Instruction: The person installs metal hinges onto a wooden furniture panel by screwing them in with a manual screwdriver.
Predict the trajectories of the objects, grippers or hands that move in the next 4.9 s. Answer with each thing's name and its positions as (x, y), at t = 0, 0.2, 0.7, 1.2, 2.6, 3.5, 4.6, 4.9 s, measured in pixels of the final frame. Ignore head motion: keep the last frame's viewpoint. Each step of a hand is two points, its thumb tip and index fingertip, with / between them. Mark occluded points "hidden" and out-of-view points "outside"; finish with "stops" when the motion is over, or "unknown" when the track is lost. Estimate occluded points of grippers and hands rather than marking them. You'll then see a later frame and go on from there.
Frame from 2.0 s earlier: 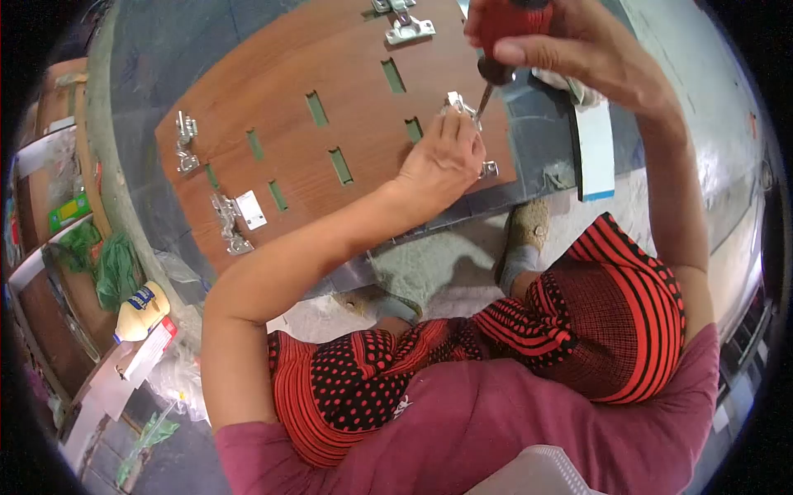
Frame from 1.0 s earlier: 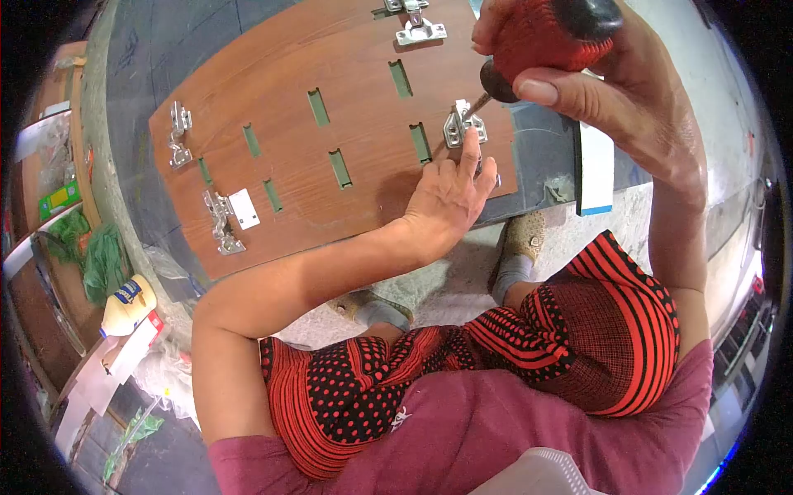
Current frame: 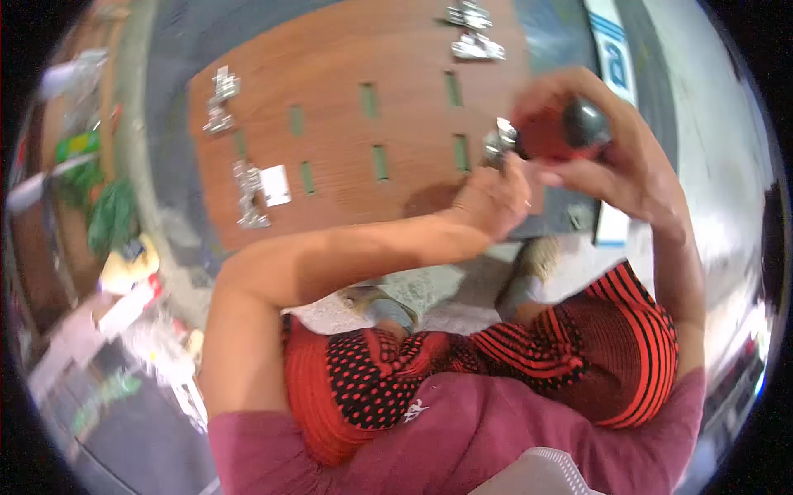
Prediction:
red and black screwdriver: (540, 136) (529, 146) (531, 152) (529, 141) (569, 126) (571, 103) (575, 102) (549, 160)
left hand: (521, 194)/(522, 178) (506, 190)/(501, 171) (514, 196)/(510, 179) (514, 193)/(510, 177) (504, 197)/(507, 182) (503, 194)/(506, 178) (500, 197)/(511, 176) (504, 196)/(518, 182)
right hand: (539, 185)/(531, 109) (575, 183)/(546, 92) (591, 182)/(568, 112) (582, 157)/(566, 104) (582, 193)/(534, 100) (560, 177)/(536, 114) (557, 160)/(535, 85) (551, 216)/(519, 151)

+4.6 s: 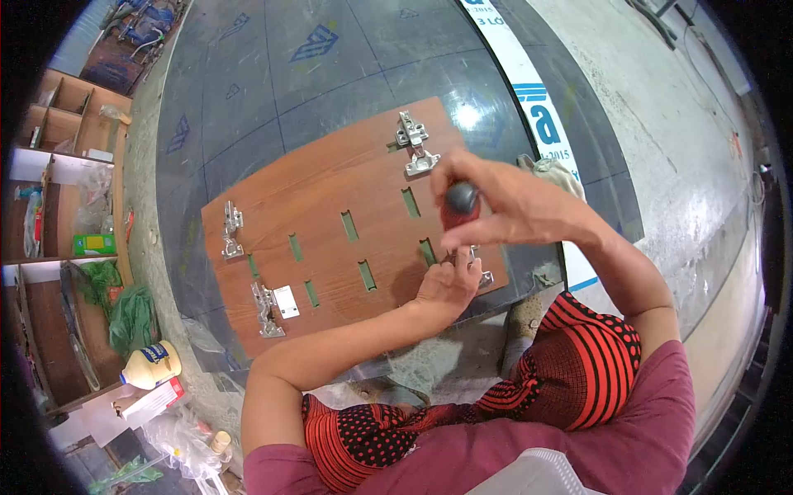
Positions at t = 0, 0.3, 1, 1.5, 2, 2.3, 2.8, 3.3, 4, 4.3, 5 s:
red and black screwdriver: (460, 212) (452, 257) (422, 296) (493, 182) (491, 183) (494, 200) (496, 219) (504, 219) (517, 192) (508, 204) (519, 236)
left hand: (465, 281)/(470, 262) (467, 279)/(475, 265) (468, 281)/(467, 263) (461, 279)/(467, 260) (464, 275)/(473, 257) (469, 261)/(469, 242) (472, 255)/(463, 224) (469, 256)/(457, 224) stops
right hand: (453, 257)/(433, 210) (462, 292)/(430, 258) (430, 316)/(397, 277) (471, 193)/(474, 140) (475, 202)/(475, 157) (481, 221)/(482, 167) (495, 258)/(483, 203) (515, 249)/(505, 184) (550, 173)/(514, 159) (547, 178)/(513, 166) (549, 258)/(526, 209)

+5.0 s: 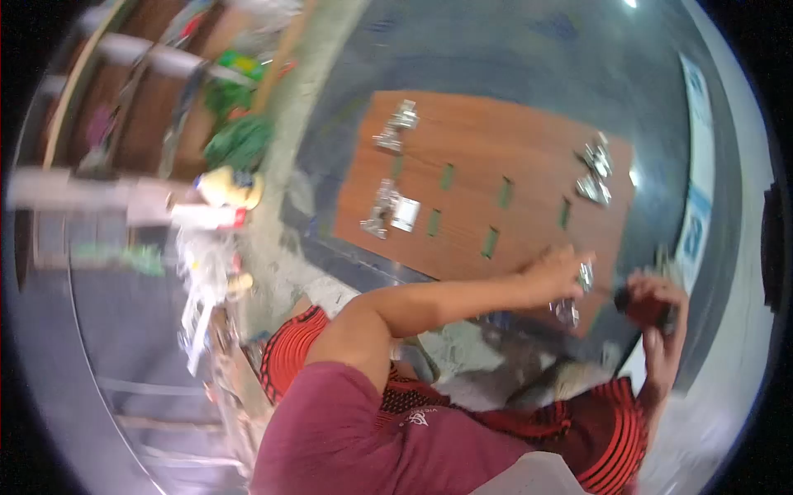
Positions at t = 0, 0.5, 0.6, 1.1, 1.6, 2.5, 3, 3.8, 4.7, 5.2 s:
red and black screwdriver: (637, 304) (660, 292) (660, 292) (639, 308) (637, 306) (635, 302) (634, 299) (642, 310) (647, 304) (631, 317)
right hand: (645, 338)/(653, 289) (642, 299)/(667, 254) (651, 319)/(664, 255) (618, 330)/(635, 280) (606, 328)/(645, 277) (617, 344)/(650, 274) (611, 337)/(646, 270) (636, 338)/(659, 265) (659, 338)/(677, 282) (611, 349)/(631, 287)

